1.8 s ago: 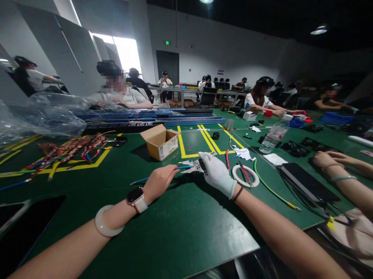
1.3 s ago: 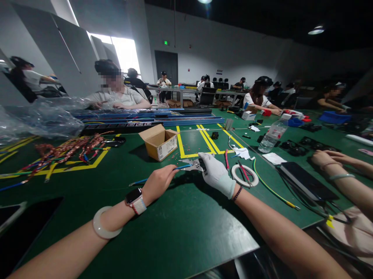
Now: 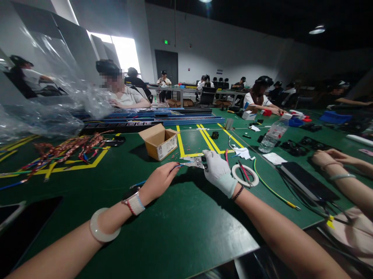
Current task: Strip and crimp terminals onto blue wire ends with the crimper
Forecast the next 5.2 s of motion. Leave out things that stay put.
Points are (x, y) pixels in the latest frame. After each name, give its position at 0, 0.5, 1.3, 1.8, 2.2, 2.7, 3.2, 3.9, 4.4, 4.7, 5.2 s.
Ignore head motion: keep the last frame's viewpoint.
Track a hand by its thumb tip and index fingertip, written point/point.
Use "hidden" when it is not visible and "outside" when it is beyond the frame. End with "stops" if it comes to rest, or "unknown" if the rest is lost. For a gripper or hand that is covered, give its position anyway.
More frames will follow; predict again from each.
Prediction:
blue wire: (175, 167) (183, 166) (178, 163) (178, 163) (178, 161) (179, 161) (179, 159) (180, 160) (173, 155) (168, 160) (170, 160)
gray-handled wire stripping and crimping pliers: (202, 162) (211, 156) (202, 181) (201, 178) (203, 173) (201, 175) (201, 174) (197, 183) (198, 175) (200, 160) (203, 167)
left hand: (179, 168)/(182, 168) (185, 169)/(185, 173) (179, 166)/(181, 169) (178, 166)/(181, 167) (179, 165)/(182, 167) (181, 163)/(180, 173) (179, 163)/(182, 165) (179, 163)/(182, 167) (175, 158)/(176, 164) (173, 161)/(174, 161) (173, 163)/(174, 164)
right hand: (207, 165)/(204, 153) (215, 165)/(209, 151) (206, 186)/(194, 195) (201, 181)/(198, 197) (198, 179)/(201, 192) (199, 177)/(204, 183) (203, 181)/(192, 188) (207, 192)/(184, 193) (195, 176)/(186, 187) (193, 166)/(190, 168) (190, 176)/(188, 173)

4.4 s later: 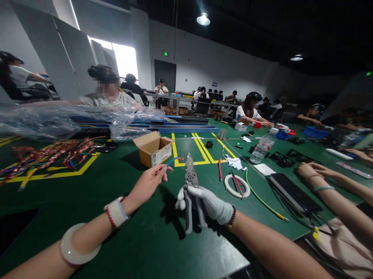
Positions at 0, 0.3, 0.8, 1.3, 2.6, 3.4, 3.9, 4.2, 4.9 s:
blue wire: (168, 165) (162, 170) (164, 170) (164, 175) (169, 167) (170, 170) (170, 171) (170, 170) (173, 173)
gray-handled wire stripping and crimping pliers: (192, 186) (194, 171) (197, 178) (186, 188) (189, 185) (191, 191) (190, 190) (191, 188) (191, 192)
left hand: (169, 168)/(170, 174) (167, 171)/(168, 171) (167, 173)/(168, 174) (169, 176)/(171, 176) (169, 172)/(171, 174) (168, 175)/(171, 176) (167, 175)/(171, 176) (168, 173)/(171, 178) (170, 177)/(174, 175)
right hand: (189, 187)/(179, 199) (188, 176)/(184, 178) (184, 187)/(182, 183) (186, 202)/(171, 205) (183, 197)/(182, 213) (191, 200)/(177, 218) (189, 198)/(185, 217) (188, 198)/(186, 214) (192, 203)/(179, 217)

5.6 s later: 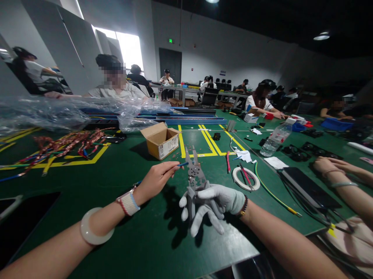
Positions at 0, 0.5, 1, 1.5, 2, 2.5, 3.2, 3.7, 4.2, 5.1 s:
blue wire: (181, 165) (182, 164) (182, 162) (179, 163) (178, 163) (176, 166) (179, 170) (178, 169) (179, 171) (175, 171)
gray-handled wire stripping and crimping pliers: (198, 183) (198, 181) (200, 178) (199, 176) (199, 180) (236, 148) (200, 167) (201, 167) (201, 170) (199, 170)
left hand: (178, 167)/(181, 167) (178, 166)/(182, 167) (180, 166)/(183, 164) (178, 168)/(177, 164) (177, 165)/(179, 164) (175, 169)/(177, 167) (173, 174)/(179, 171) (173, 173)/(178, 170) (177, 175)/(178, 173) (176, 172)/(178, 172)
right hand: (197, 195)/(185, 204) (194, 194)/(187, 208) (195, 191)/(194, 205) (195, 189)/(197, 201) (205, 192)/(188, 205) (222, 156)/(215, 147) (202, 170)/(202, 151) (203, 171)/(204, 151) (207, 170)/(205, 152) (206, 168)/(205, 166)

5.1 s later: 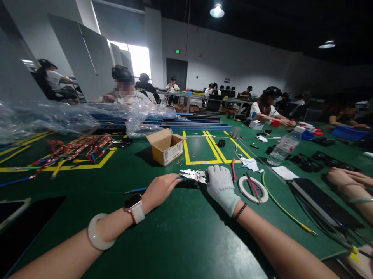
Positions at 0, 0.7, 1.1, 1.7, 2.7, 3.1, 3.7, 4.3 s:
blue wire: (180, 178) (179, 175) (174, 176) (175, 176) (177, 171) (177, 174) (177, 173) (178, 168)
gray-handled wire stripping and crimping pliers: (203, 177) (194, 138) (176, 126) (179, 127) (213, 167) (210, 170) (210, 174) (204, 187)
left hand: (181, 180)/(182, 179) (177, 178)/(179, 178) (173, 178)/(173, 179) (173, 179)/(175, 179) (178, 174)/(175, 180) (179, 177)/(175, 181) (183, 176)/(183, 176) (179, 173)/(182, 177)
right hand: (211, 176)/(210, 174) (200, 137)/(198, 136) (177, 117)/(167, 111) (178, 121)/(167, 118) (218, 173)/(220, 158) (214, 175)/(216, 162) (208, 176)/(213, 181) (200, 196)/(202, 214)

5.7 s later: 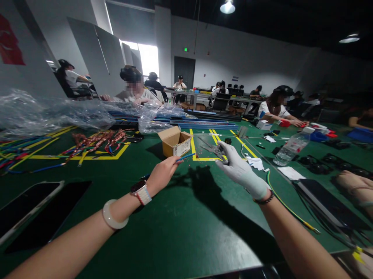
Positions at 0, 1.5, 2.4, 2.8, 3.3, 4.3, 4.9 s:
blue wire: (181, 158) (183, 170) stops
gray-handled wire stripping and crimping pliers: (219, 152) (207, 168) (208, 170) (207, 171) (207, 170) (206, 168) (205, 167)
left hand: (180, 163)/(183, 161) (182, 173)/(183, 170) stops
right hand: (218, 162)/(217, 145) (216, 171)/(211, 158) (214, 173)/(210, 164) (212, 174)/(209, 167) (207, 173)/(205, 164) (213, 169)/(205, 159) (215, 173)/(204, 158)

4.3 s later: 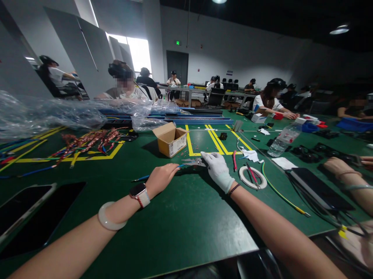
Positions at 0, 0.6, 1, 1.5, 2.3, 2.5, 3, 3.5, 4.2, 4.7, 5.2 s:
right hand: (210, 163)/(201, 154) (211, 166)/(200, 152) (207, 166)/(202, 159) (206, 166)/(202, 162) (206, 164)/(202, 161) (205, 163)/(202, 156) (208, 165)/(201, 154) (204, 168)/(198, 156) (204, 167)/(201, 161) (204, 168)/(200, 162) (200, 171)/(200, 165)

